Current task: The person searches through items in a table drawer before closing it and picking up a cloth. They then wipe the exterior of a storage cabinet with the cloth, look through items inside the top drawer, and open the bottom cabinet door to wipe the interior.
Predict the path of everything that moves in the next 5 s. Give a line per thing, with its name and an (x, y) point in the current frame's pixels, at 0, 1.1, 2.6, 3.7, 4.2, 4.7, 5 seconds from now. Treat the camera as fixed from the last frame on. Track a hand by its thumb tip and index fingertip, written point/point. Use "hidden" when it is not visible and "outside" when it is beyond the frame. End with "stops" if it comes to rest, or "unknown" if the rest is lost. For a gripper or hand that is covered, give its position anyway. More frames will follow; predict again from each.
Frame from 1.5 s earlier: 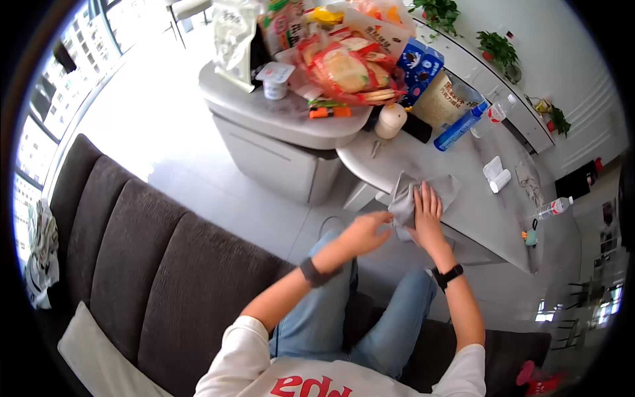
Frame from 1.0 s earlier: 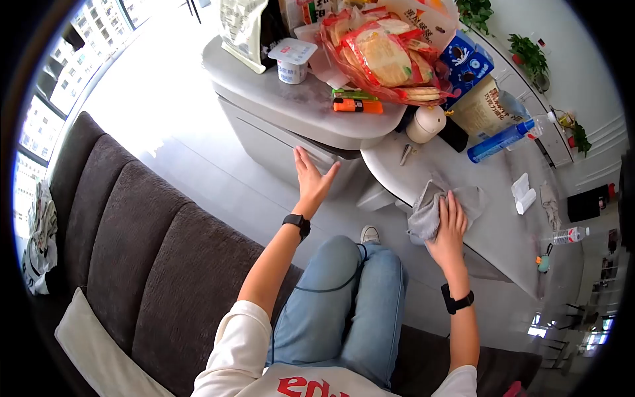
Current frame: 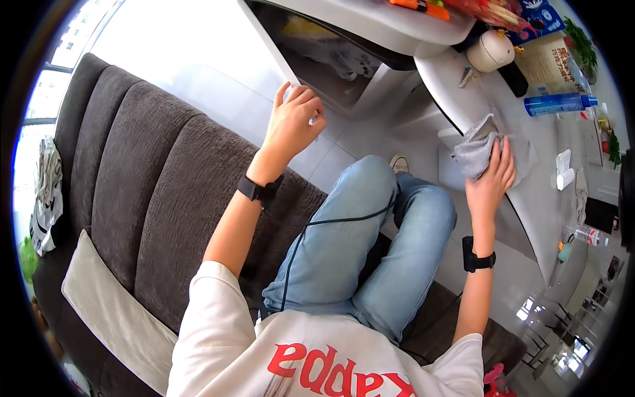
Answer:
grey cleaning cloth: (483, 152) (477, 152) (253, 136) hidden hidden (320, 35) (330, 42)
white side-table cabinet door: (276, 60) (199, 95) (189, 102) (214, 77) (242, 70) (225, 66) (230, 69)
left hand: (318, 116)/(318, 113) (240, 143)/(245, 137) (234, 115)/(231, 99) (244, 117)/(243, 97) (240, 123)/(246, 104) (239, 122)/(242, 96) (239, 124)/(244, 96)
right hand: (475, 165)/(497, 138) (474, 168)/(489, 145) (249, 115)/(253, 117) (262, 82)/(270, 82) (285, 54)/(301, 36) (318, 36)/(325, 19) (342, 45)/(333, 28)

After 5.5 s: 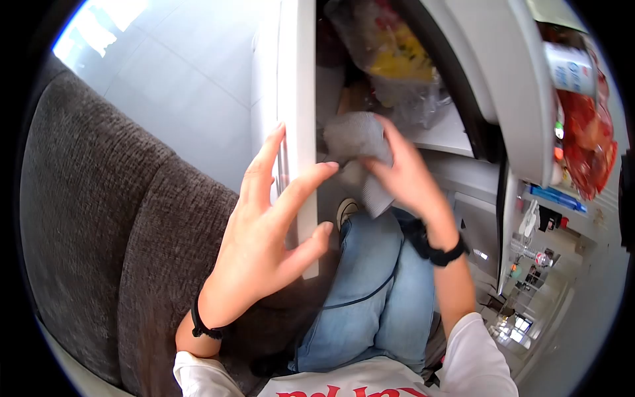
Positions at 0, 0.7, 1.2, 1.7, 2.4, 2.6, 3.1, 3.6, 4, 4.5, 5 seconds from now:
grey cleaning cloth: (357, 149) (278, 98) (316, 79) (441, 178) (484, 217) (508, 249) (524, 262) (519, 258) (513, 245) (518, 238) (516, 235)
white side-table cabinet door: (290, 124) (286, 101) (256, 51) (316, 47) (365, 72) (408, 116) (415, 128) stops
left hand: (310, 227)/(324, 171) (263, 192)/(222, 102) (295, 185)/(287, 136) (401, 202)/(397, 197) (451, 227)/(443, 213) (468, 265)/(475, 240) (510, 274)/(526, 269) (506, 276)/(522, 268) (515, 267)/(520, 258) (453, 195)/(450, 185) (454, 211)/(448, 215)
right hand: (364, 161)/(368, 118) (264, 161)/(229, 114) (259, 150)/(254, 122) (416, 218)/(408, 205) (455, 251)/(470, 242) (480, 274)/(499, 270) (506, 272)/(527, 269) (499, 269)/(522, 261) (494, 258)/(520, 249) (497, 252)/(525, 241) (494, 251)/(523, 238)

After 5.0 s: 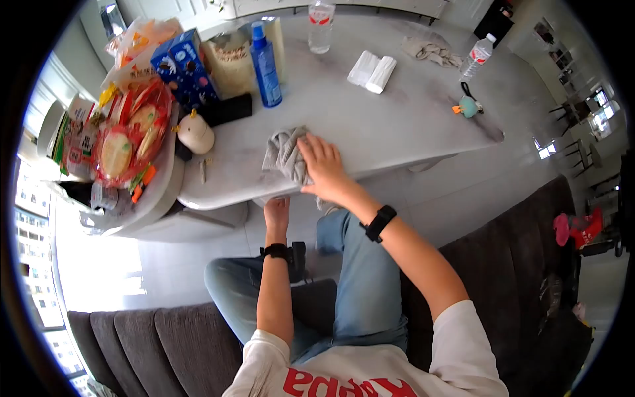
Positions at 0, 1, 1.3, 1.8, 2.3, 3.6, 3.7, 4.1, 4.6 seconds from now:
grey cleaning cloth: (289, 155) (289, 155) (288, 154) (313, 139) (472, 139) (553, 121) (546, 93) (498, 40) outside
left hand: (283, 195)/(284, 203) (265, 180)/(266, 176) (263, 189)/(269, 181) (283, 202)/(288, 198) (474, 167)/(469, 154) (552, 112)/(548, 116) (549, 90)/(546, 93) (492, 34)/(487, 37) outside/(417, 2)
right hand: (303, 188)/(301, 139) (304, 181)/(298, 139) (305, 183)/(298, 139) (324, 170)/(326, 128) (479, 156)/(480, 135) (553, 120)/(550, 121) (548, 98)/(546, 99) (498, 36)/(497, 40) outside

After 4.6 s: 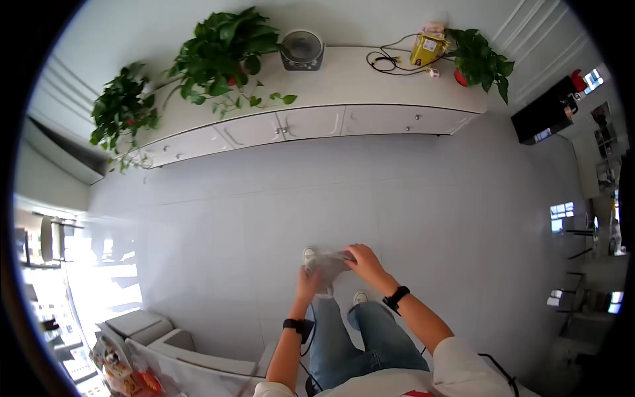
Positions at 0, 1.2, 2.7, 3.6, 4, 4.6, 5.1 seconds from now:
grey cleaning cloth: (328, 269) (389, 99) (396, 137) (393, 137) (395, 139) (400, 138) (395, 142)
white upper drawer with wooden sides: (409, 116) (413, 122) (397, 132) (391, 143) stops
left hand: (318, 270)/(311, 269) (390, 92)/(382, 88) (400, 138)/(389, 128) (400, 151)/(386, 133) (397, 150)/(394, 138) (408, 152)/(402, 147) (399, 150)/(391, 147)
right hand: (344, 264)/(343, 254) (413, 119)/(415, 122) (420, 150)/(422, 151) (425, 156)/(426, 151) (420, 145)/(418, 136) (408, 144)/(409, 137) (405, 143)/(407, 140)

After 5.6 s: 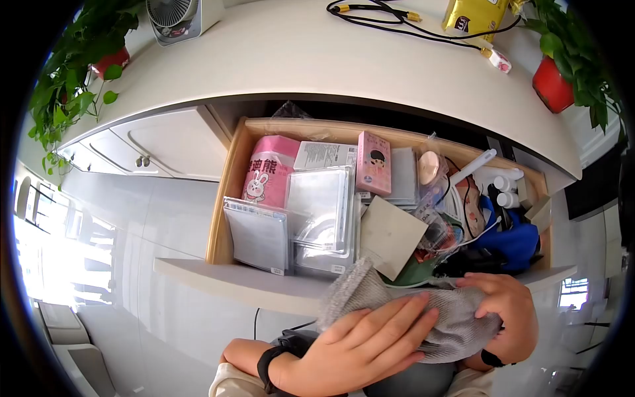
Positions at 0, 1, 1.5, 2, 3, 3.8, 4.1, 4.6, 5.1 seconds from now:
grey cleaning cloth: (417, 316) (324, 309) (406, 323) (454, 319) (558, 280) stops
small beige box: (540, 212) (540, 212) (540, 212) (540, 212) (540, 212) (553, 224) (559, 225) (549, 222) (547, 222)
left hand: (416, 350)/(429, 313) (323, 325)/(272, 292) (405, 328)/(367, 298) (437, 338)/(430, 292) (538, 302)/(553, 271) stops
right hand: (467, 339)/(478, 314) (360, 338)/(360, 316) (434, 337)/(438, 317) (482, 321)/(484, 295) (578, 250)/(575, 214) (567, 224)/(566, 216) (576, 231)/(577, 227) (567, 229)/(568, 219) (569, 228)/(569, 208)

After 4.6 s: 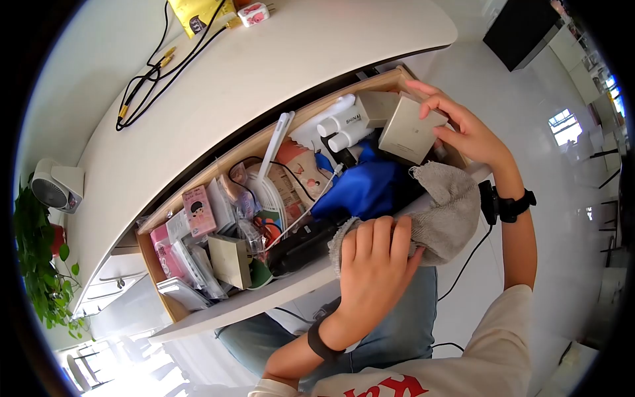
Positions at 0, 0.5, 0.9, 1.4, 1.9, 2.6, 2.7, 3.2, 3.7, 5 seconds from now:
grey cleaning cloth: (432, 218) (433, 214) (438, 216) (436, 215) (434, 217) (406, 221) (355, 262) (250, 312) (260, 312) (239, 265)
white upper drawer with wooden sides: (288, 213) (288, 213) (288, 213) (288, 213) (288, 213) (288, 213) (288, 213) (288, 213) (285, 224) (251, 183)
small beige box: (412, 130) (410, 131) (410, 132) (441, 88) (414, 134) (414, 134) (414, 134) (414, 134) (414, 134) hidden
left hand: (412, 251)/(404, 220) (408, 251)/(406, 218) (407, 251)/(410, 220) (407, 249)/(409, 221) (411, 247)/(411, 218) (410, 254)/(412, 221) (349, 293)/(349, 258) (251, 335)/(244, 318) (316, 301)/(313, 292) (284, 243)/(291, 237)
right hand: (438, 129)/(425, 119) (437, 128)/(418, 106) (441, 129)/(421, 110) (457, 91)/(463, 64) (475, 187)/(459, 165) (434, 219)/(440, 191) (375, 259)/(388, 228) (260, 308)/(256, 299) (262, 310)/(255, 300) (242, 222)/(226, 235)

